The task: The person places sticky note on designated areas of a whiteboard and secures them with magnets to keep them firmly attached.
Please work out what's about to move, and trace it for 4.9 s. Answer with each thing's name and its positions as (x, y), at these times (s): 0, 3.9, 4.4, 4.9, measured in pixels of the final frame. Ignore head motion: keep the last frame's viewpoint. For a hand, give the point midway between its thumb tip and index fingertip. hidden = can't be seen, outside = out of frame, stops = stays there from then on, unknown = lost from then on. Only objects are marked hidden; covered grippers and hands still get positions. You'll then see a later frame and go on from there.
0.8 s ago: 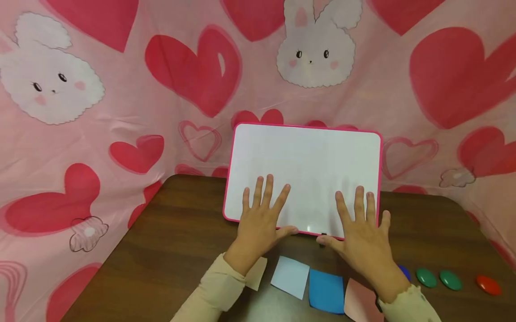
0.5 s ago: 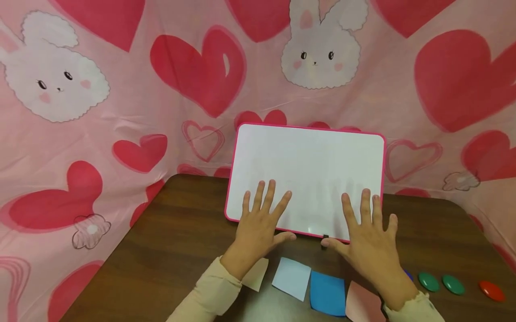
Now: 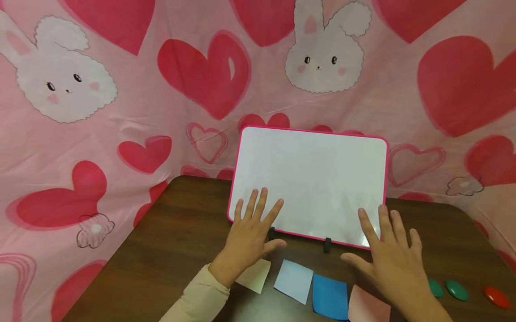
yellow sticky note: (255, 275) (258, 171) (256, 168) (254, 169)
left hand: (284, 225) (247, 167) stops

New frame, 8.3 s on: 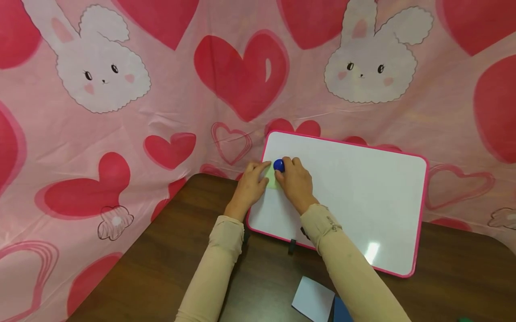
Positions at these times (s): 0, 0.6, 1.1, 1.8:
left hand: (268, 170) (268, 171) (269, 170) (290, 214)
right hand: (280, 166) (299, 173) (361, 213) (439, 282)

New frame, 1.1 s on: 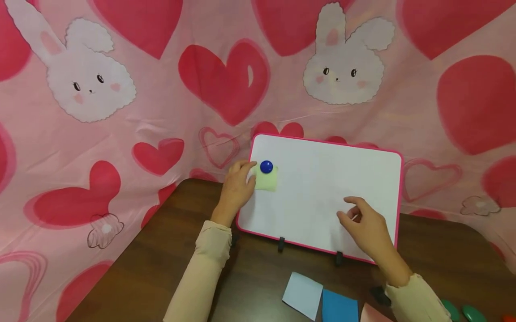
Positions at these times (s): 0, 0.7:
left hand: (255, 171) (276, 212)
right hand: (342, 207) (415, 268)

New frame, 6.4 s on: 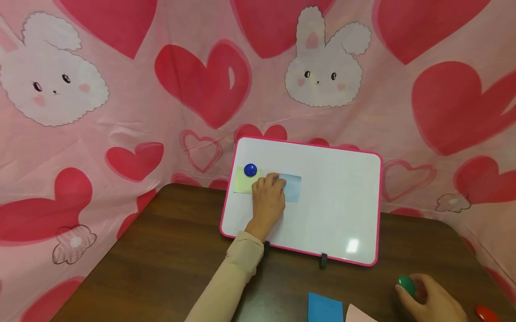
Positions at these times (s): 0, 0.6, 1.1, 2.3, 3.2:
green round magnet: (406, 285) (355, 235) (319, 205) (292, 174) (287, 175)
right hand: (407, 289) (353, 239) (318, 208) (292, 175) (287, 175)

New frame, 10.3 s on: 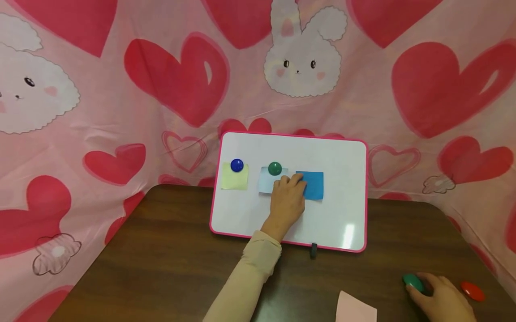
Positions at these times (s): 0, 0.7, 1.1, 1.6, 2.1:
green round magnet: (414, 283) (359, 218) (329, 183) (312, 172) (312, 173)
right hand: (414, 282) (359, 221) (330, 186) (315, 173) (315, 174)

